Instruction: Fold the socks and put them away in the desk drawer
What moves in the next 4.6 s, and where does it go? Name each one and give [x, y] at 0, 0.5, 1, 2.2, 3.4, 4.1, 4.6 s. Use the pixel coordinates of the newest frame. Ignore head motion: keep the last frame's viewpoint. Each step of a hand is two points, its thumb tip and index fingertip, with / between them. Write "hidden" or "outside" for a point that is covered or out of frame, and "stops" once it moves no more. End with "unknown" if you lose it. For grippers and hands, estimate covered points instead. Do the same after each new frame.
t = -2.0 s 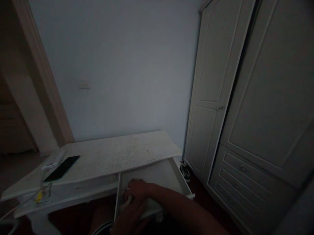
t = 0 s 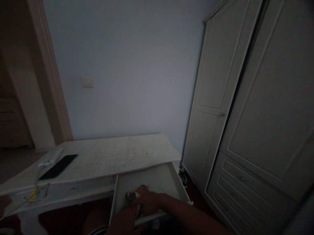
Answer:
beige patterned cloth: [132, 199] [132, 199] [132, 200] [142, 201] [155, 178] [137, 181] [140, 181]
right hand: [139, 217]/[131, 209] [136, 220]/[130, 210] [136, 221]/[130, 211] [147, 214]/[142, 205] [154, 183]/[155, 172] [135, 184]/[139, 171] [138, 184]/[143, 169]

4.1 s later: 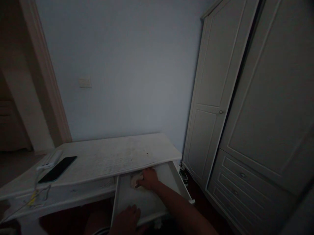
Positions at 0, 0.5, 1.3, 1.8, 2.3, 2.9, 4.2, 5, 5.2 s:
beige patterned cloth: [138, 180] [141, 180] [126, 185] [156, 191] [148, 177] [126, 195] [155, 179] [130, 192] [137, 192]
left hand: [144, 225]/[141, 214] [143, 224]/[141, 213] [142, 225]/[141, 220] [137, 228]/[140, 220] [137, 228]/[140, 221] [139, 225]/[142, 209] [141, 225]/[139, 213] [142, 226]/[142, 212] [141, 227]/[141, 211]
right hand: [137, 184]/[140, 170] [139, 183]/[143, 169] [121, 201]/[122, 185] [156, 199]/[152, 182] [146, 176]/[148, 168] [127, 203]/[123, 199] [154, 183]/[152, 174] [132, 205]/[125, 197] [140, 199]/[134, 189]

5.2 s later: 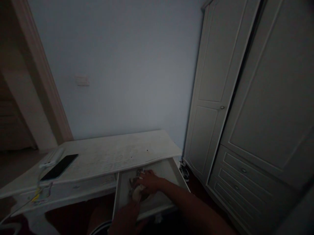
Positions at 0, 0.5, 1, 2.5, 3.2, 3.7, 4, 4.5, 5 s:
beige patterned cloth: [138, 188] [155, 170] [133, 179] [157, 179] [130, 189] [151, 180] [157, 170] [126, 186] [125, 197]
left hand: [142, 221]/[142, 206] [142, 221]/[141, 207] [143, 220]/[142, 207] [142, 220]/[139, 216] [142, 221]/[142, 211] [141, 221]/[139, 214] [142, 220]/[140, 215] [143, 221]/[142, 212] [143, 219]/[144, 213]
right hand: [141, 194]/[135, 185] [154, 168]/[155, 161] [131, 179]/[133, 168] [156, 180]/[157, 169] [128, 202]/[123, 193] [151, 185]/[148, 173] [154, 166]/[156, 160] [121, 193]/[123, 181] [125, 208]/[122, 208]

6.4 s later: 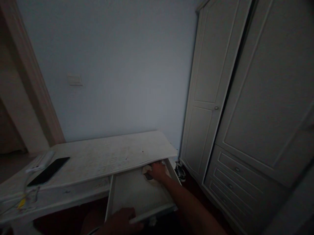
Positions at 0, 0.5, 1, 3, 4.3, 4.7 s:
beige patterned cloth: [150, 173] [129, 185] [142, 195] [166, 193] [133, 193] [134, 200]
left hand: [139, 225]/[135, 220] [140, 219]/[140, 214] [139, 213]/[144, 181] [174, 197]/[179, 197] [134, 199]/[136, 182] [129, 204]/[138, 196]
right hand: [148, 172]/[150, 164] [127, 190]/[126, 173] [157, 216]/[154, 209] unknown

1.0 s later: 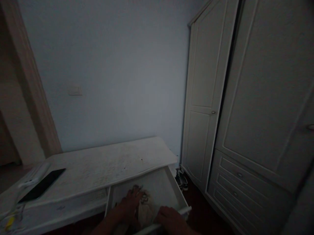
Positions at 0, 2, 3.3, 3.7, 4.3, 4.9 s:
beige patterned cloth: [142, 207] [167, 204] [132, 205] [133, 214] [129, 203] [165, 204]
left hand: [139, 229]/[144, 191] [176, 209]/[181, 208] [133, 212]/[136, 193] [128, 218]/[137, 208] [132, 190]/[135, 183] [169, 211]/[172, 202]

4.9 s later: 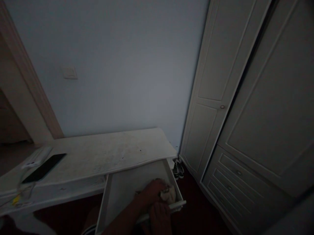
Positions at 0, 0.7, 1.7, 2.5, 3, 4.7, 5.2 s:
beige patterned cloth: [160, 193] [160, 178] [123, 188] [149, 177] [144, 195] [133, 200] [130, 187]
left hand: [163, 200]/[167, 192] [160, 171]/[160, 163] [126, 182]/[132, 172] [153, 177]/[156, 168] [143, 212]/[151, 202] [130, 217]/[141, 194] [123, 196]/[136, 181]
right hand: [141, 220]/[148, 208] [144, 215]/[147, 211] [140, 222]/[147, 212] [142, 218]/[148, 213] unknown

